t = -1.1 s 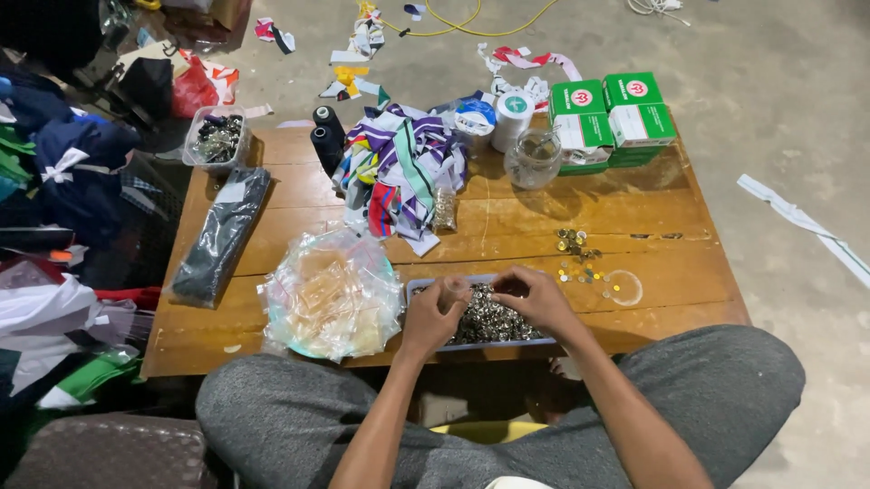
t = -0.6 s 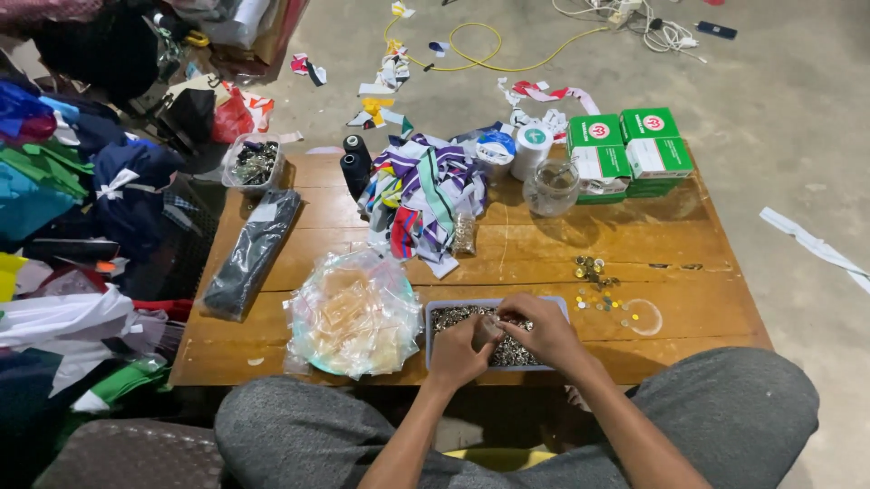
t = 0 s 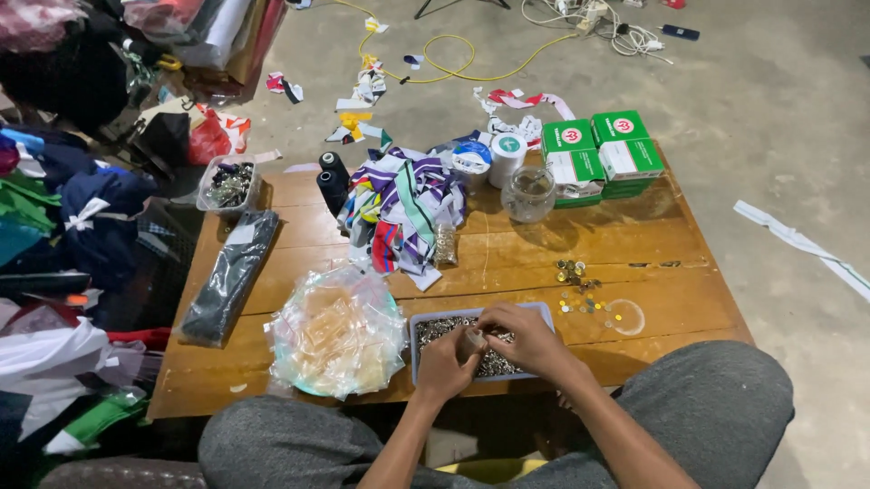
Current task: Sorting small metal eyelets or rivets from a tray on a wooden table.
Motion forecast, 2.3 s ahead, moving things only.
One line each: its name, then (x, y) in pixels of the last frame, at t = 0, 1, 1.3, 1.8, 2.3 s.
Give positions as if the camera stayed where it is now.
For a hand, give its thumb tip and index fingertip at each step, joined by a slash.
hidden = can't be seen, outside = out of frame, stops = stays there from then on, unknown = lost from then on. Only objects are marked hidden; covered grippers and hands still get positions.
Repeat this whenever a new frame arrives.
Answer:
left hand: (483, 356)/(477, 334) (467, 334)/(463, 326) (472, 333)/(467, 325) stops
right hand: (484, 341)/(476, 329) (520, 338)/(512, 328) (510, 367)/(509, 332) (499, 355)/(492, 328) (501, 342)/(490, 320)

